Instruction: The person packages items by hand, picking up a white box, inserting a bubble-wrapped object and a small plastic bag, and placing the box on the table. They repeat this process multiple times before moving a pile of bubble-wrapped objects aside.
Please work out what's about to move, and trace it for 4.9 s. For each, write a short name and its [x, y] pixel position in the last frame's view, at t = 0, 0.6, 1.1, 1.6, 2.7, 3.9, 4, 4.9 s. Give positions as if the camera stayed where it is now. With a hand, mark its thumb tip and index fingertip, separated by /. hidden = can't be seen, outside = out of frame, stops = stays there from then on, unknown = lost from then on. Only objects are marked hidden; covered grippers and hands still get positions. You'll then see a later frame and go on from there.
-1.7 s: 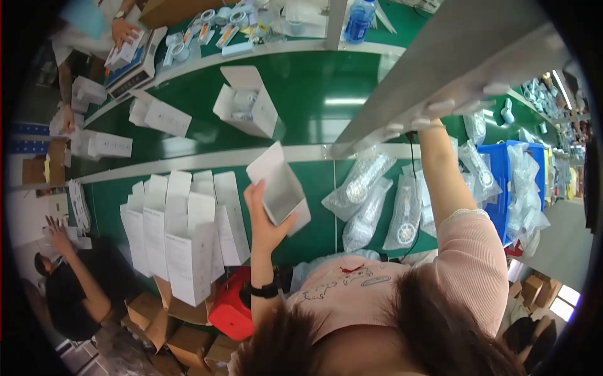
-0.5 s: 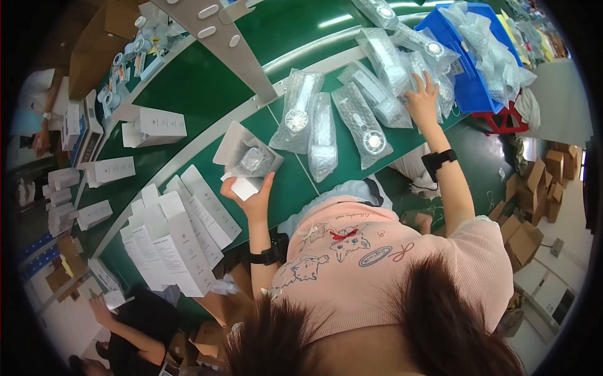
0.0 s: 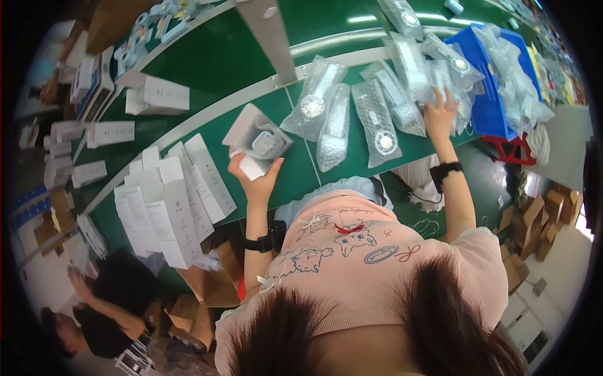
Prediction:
white product box: [256, 141] [247, 145] [228, 157] [214, 134] [104, 128] stops
white product box: [174, 216] [174, 216] [174, 216] [194, 206] [226, 152] [266, 132] [280, 137] [236, 131]
bubble-wrapped handheld fan: [264, 143] [262, 143] [255, 142] [247, 135] [193, 48] hidden hidden hidden
bubble-wrapped handheld fan: hidden hidden hidden hidden hidden [291, 97] [298, 95] [243, 137]
small plastic bag: [439, 94] [257, 150] [263, 150] hidden hidden hidden hidden hidden
left hand: [280, 160]/[240, 154] [245, 150]/[241, 148] [247, 148]/[244, 147] [224, 177]/[212, 161] [199, 166]/[200, 147] [303, 134]/[256, 123] [309, 136]/[262, 123] [264, 146]/[227, 152]
right hand: [430, 108]/[430, 107] [274, 140]/[263, 137] [295, 164]/[278, 159] [253, 133]/[242, 85] [347, 15]/outside [303, 99]/[305, 61] [308, 97]/[302, 62] [424, 50]/[425, 44]

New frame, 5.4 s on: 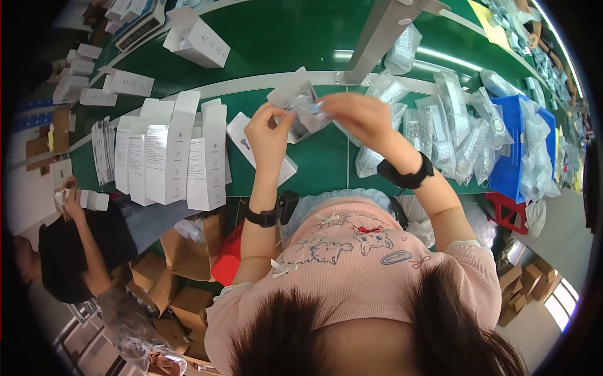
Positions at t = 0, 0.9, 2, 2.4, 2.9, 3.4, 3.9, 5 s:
white product box: [297, 105] [284, 25] [142, 45] stops
white product box: [256, 147] [248, 125] [309, 89] [312, 113] [299, 114] [278, 125] [273, 122] [277, 119]
bubble-wrapped handheld fan: [301, 108] [286, 26] [240, 5] hidden hidden hidden hidden hidden
bubble-wrapped handheld fan: [402, 49] [402, 49] [371, 63] [347, 75] [311, 95] [271, 136] [273, 134] [278, 116]
small plastic bag: hidden hidden hidden hidden hidden hidden [471, 89] [274, 113]
left hand: [292, 119]/[282, 118] [263, 136]/[219, 120] [323, 124]/[292, 103] [326, 138]/[291, 121] [322, 139]/[285, 124] [288, 149]/[263, 128] [294, 151]/[261, 128] [269, 118]/[263, 114]
right hand: [336, 115]/[330, 105] [288, 44]/[312, 17] [420, 37]/[423, 31] [362, 75]/[397, 63] [334, 119]/[329, 90] [462, 107]/[461, 107] [471, 95]/[467, 89] [289, 123]/[283, 109]

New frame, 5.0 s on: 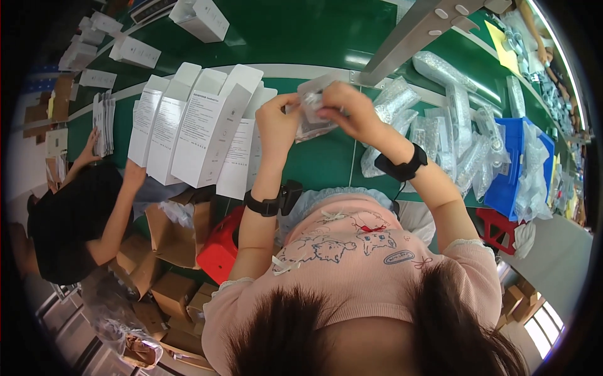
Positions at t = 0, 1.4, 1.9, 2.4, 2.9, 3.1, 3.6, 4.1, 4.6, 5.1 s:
white product box: [313, 108] [288, 7] stops
white product box: hidden [317, 135] [327, 89] [351, 88] [349, 95] [362, 99] [343, 132] [345, 129] [344, 123] [340, 126]
white product box: hidden [253, 154] [284, 150] stops
bubble-wrapped handheld fan: [314, 105] outside outside outside hidden hidden hidden hidden hidden hidden
bubble-wrapped handheld fan: hidden [375, 9] [367, 22] [429, 31] [403, 86] [375, 107] [334, 139] [340, 137] [343, 119] [336, 128]
small plastic bag: hidden hidden hidden hidden hidden hidden hidden [477, 125] [353, 137] [334, 143]
left hand: [301, 107]/[296, 102] [322, 120]/[305, 100] [333, 100]/[310, 79] [357, 121]/[334, 92] [361, 133]/[341, 108] [370, 137]/[346, 112] [342, 156]/[320, 125] [337, 151]/[336, 142] [333, 126]/[328, 123] [328, 126]/[324, 123]
right hand: [326, 114]/[324, 100] [340, 91]/[337, 64] [372, 11]/[378, 2] [474, 46]/[472, 39] [398, 93]/[428, 86] [378, 117]/[386, 102] [469, 133]/[464, 125] [474, 135]/[474, 129] [380, 142]/[376, 136] [351, 163]/[348, 143]

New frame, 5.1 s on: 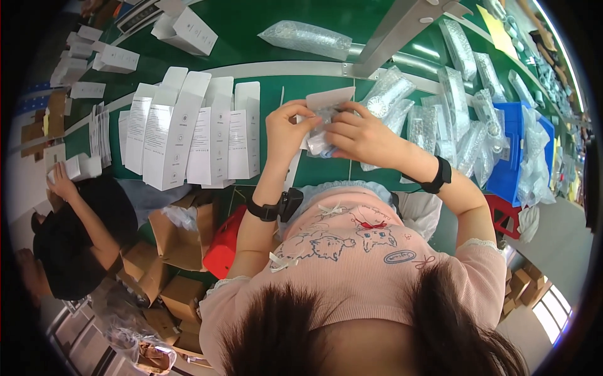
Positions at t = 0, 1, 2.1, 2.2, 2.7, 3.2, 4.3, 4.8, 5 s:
white product box: [325, 120] [279, 70] outside stops
white product box: [292, 164] [275, 145] [279, 140] [281, 138] [298, 107] [339, 100] [302, 120] stops
bubble-wrapped handheld fan: [322, 122] [270, 60] outside outside hidden hidden hidden hidden hidden
bubble-wrapped handheld fan: [307, 39] [307, 39] [249, 49] [251, 45] [383, 70] [336, 105] hidden hidden hidden
bunch of bubble-wrapped fans: hidden hidden hidden hidden hidden [433, 44] [414, 13] [377, 16] [412, 26]
bunch of bubble-wrapped fans: hidden hidden hidden hidden hidden [471, 68] [481, 76] [462, 63] [456, 60]
left hand: [314, 120]/[310, 118] [306, 120]/[282, 96] [306, 138]/[288, 113] [304, 136]/[286, 111] [311, 133]/[283, 108] [348, 140]/[319, 116] [413, 55]/[407, 35] [379, 26]/[363, 6] [405, 46]/[399, 22]
right hand: [340, 158]/[335, 138] [294, 103]/[299, 60] [259, 58]/[252, 29] [264, 55]/[256, 31] [421, 68]/[402, 40] [350, 117]/[346, 80] [482, 80]/[481, 73] [468, 70]/[470, 64] [462, 65]/[465, 61]

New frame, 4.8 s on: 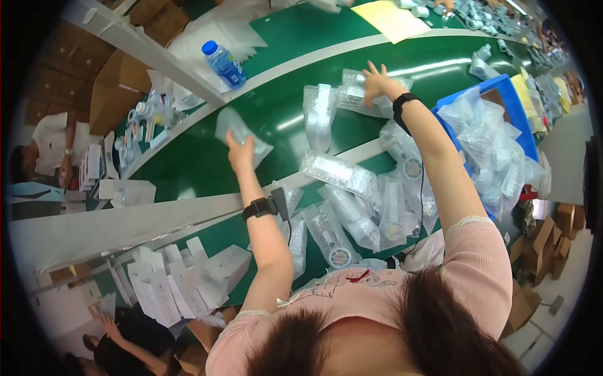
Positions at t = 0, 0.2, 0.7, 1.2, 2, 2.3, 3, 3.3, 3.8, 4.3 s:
white product box: [226, 266] [226, 266] [226, 266] [226, 266] [226, 266] [226, 266] [226, 266] [226, 266] [226, 266] [214, 267]
bubble-wrapped handheld fan: hidden hidden hidden hidden hidden hidden hidden hidden [217, 290] [218, 268]
bunch of bubble-wrapped fans: [241, 136] [276, 119] [289, 119] [290, 105] [297, 259] [345, 230] [356, 179] [376, 192] [364, 238] hidden
bunch of bubble-wrapped fans: [367, 94] [360, 96] [360, 105] [515, 212] [451, 186] [428, 165] [416, 169] stops
small plastic bag: hidden hidden hidden hidden hidden hidden hidden hidden [415, 238] [244, 272]
left hand: [253, 138]/[232, 128] [286, 138]/[270, 117] [310, 117]/[281, 102] [289, 80]/[290, 84] [273, 240]/[282, 219] [340, 222]/[338, 197] [357, 162]/[345, 158] [383, 172]/[353, 160] [348, 238]/[339, 228] [221, 280]/[213, 280]
right hand: [369, 106]/[372, 93] [360, 105]/[365, 94] [372, 100]/[358, 94] [534, 225]/[523, 201] [462, 199]/[452, 182] [425, 186]/[440, 170] [423, 214]/[425, 202] [412, 229]/[410, 217] [420, 240]/[421, 235] [250, 272]/[245, 248]

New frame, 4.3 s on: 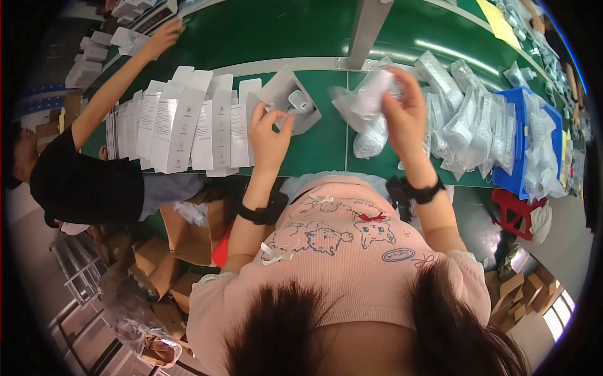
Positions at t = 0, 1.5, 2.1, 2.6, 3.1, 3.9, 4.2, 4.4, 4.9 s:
white product box: [289, 101] [203, 33] stops
white product box: hidden [296, 128] [321, 77] [324, 74] [302, 111] [316, 107] [323, 105] [312, 107] [314, 108]
bubble-wrapped handheld fan: [298, 101] [263, 13] [263, 13] hidden hidden hidden hidden hidden hidden
bubble-wrapped handheld fan: hidden [426, 28] [415, 28] [371, 49] [318, 105] [326, 109] [326, 105] [322, 106] [310, 108]
small plastic bag: hidden hidden hidden hidden hidden [478, 178] [334, 124] [309, 123] [311, 122]
left hand: [291, 119]/[280, 115] [293, 123]/[279, 98] [328, 106]/[312, 69] [343, 108]/[311, 89] [317, 134]/[284, 118] [311, 119]/[305, 112] [307, 108]/[301, 106] [302, 106]/[297, 107] [300, 106]/[295, 107]
right hand: [384, 95]/[393, 69] [313, 73]/[319, 53] [424, 18]/[435, 12] [339, 82]/[356, 60] [497, 129]/[502, 123] [484, 170]/[488, 174] [355, 134]/[350, 121] [326, 134]/[313, 114] [329, 139]/[315, 118]

